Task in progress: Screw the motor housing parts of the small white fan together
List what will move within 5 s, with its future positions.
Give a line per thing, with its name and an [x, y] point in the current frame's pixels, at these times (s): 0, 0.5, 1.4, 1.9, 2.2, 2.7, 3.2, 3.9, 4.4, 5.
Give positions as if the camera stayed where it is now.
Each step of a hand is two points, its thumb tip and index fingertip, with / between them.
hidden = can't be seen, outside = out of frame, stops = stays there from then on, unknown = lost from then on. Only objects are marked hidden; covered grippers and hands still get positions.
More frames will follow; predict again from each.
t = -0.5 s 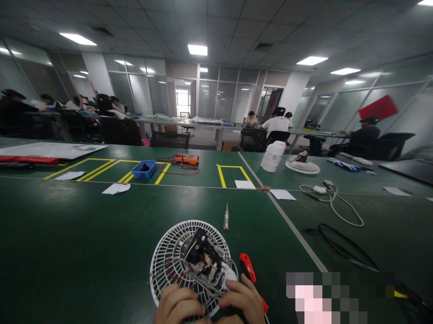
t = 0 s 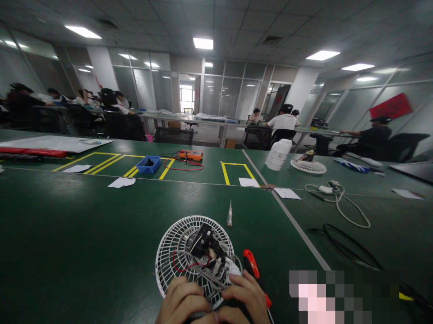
red and black screwdriver: [252, 265] [252, 265] [257, 284] [270, 280] [275, 279] [278, 281] [275, 282] [264, 275] [262, 274] [279, 273]

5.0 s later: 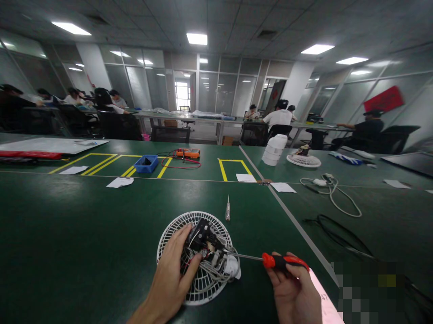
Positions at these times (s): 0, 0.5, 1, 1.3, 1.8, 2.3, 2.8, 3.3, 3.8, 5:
small white fan grille with black motor and cord: [196, 257] [194, 259] [192, 261] [191, 262] [190, 261] stops
left hand: [195, 254]/[191, 227] [194, 256]/[187, 235] [193, 255]/[186, 238] [192, 258]/[185, 240] [185, 257]/[176, 235] [190, 257]/[178, 235] [193, 258]/[177, 236] [192, 258]/[178, 235] [196, 278]/[190, 278] [200, 254]/[178, 223]
right hand: [286, 256]/[290, 256] [282, 255]/[288, 255] [278, 251]/[292, 246] [283, 250]/[288, 244] [280, 248]/[286, 244] [286, 248]/[286, 243] [292, 249]/[288, 243] [283, 251]/[284, 245] [280, 250]/[288, 244] [283, 253]/[282, 245]

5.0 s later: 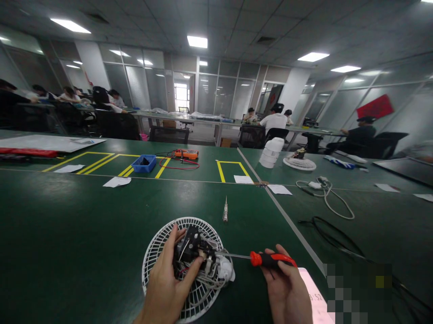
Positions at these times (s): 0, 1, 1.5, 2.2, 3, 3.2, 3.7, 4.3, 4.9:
left hand: [197, 255]/[175, 223] [190, 256]/[165, 225] [200, 248]/[180, 210] [196, 247]/[184, 222] [191, 251]/[178, 228] stops
right hand: [279, 253]/[278, 246] [270, 255]/[276, 246] [268, 251]/[277, 247] [273, 252]/[274, 250] [263, 252]/[271, 269] [266, 253]/[274, 269] [266, 252]/[273, 254] [265, 255]/[268, 244] [264, 251]/[261, 244]

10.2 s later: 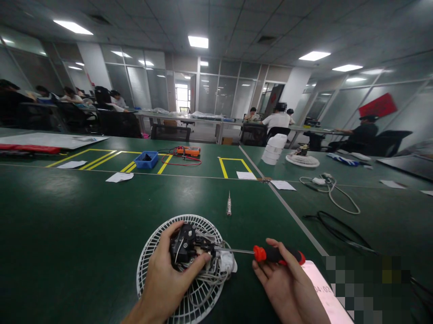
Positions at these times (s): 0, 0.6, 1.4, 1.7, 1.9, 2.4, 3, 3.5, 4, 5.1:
right hand: [275, 239]/[269, 239] [272, 242]/[270, 235] [272, 240]/[275, 233] [274, 241]/[275, 239] [274, 243]/[278, 240] [275, 244]/[279, 238] [283, 243]/[280, 241] [279, 243]/[277, 237] [275, 241]/[273, 237] [276, 247]/[275, 238]

